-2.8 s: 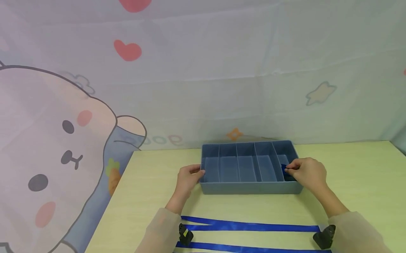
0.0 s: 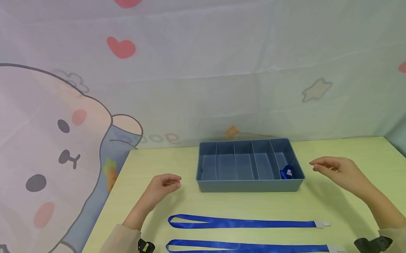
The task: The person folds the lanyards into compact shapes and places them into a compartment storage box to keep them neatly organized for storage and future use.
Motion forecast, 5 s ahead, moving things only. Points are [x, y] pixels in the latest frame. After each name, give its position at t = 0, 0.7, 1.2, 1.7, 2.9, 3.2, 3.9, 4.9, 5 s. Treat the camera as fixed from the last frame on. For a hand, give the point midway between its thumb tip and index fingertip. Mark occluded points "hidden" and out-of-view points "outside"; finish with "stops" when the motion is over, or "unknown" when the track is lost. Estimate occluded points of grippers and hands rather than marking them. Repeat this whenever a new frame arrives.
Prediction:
blue lanyard with white clip: [248, 223] [248, 223] [248, 223] [248, 223] [256, 208] [256, 203] [257, 203] [256, 196] [256, 196]
left hand: [182, 179] [177, 207] [178, 210] [178, 211] [179, 203] [178, 199] [178, 200] [177, 190] [177, 190]
right hand: [305, 163] [311, 207] [313, 215] [313, 218] [325, 201] [327, 195] [330, 194] [331, 190] [331, 189]

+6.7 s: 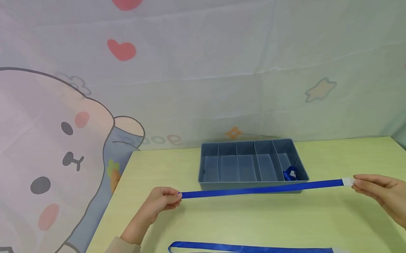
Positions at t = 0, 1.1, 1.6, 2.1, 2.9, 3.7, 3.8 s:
blue lanyard with white clip: [266, 190] [273, 176] [279, 179] [280, 188] [275, 200] [271, 201] hidden
left hand: [182, 191] [182, 176] [190, 171] [199, 167] [216, 170] [237, 166] unknown
right hand: [345, 174] [360, 156] unknown

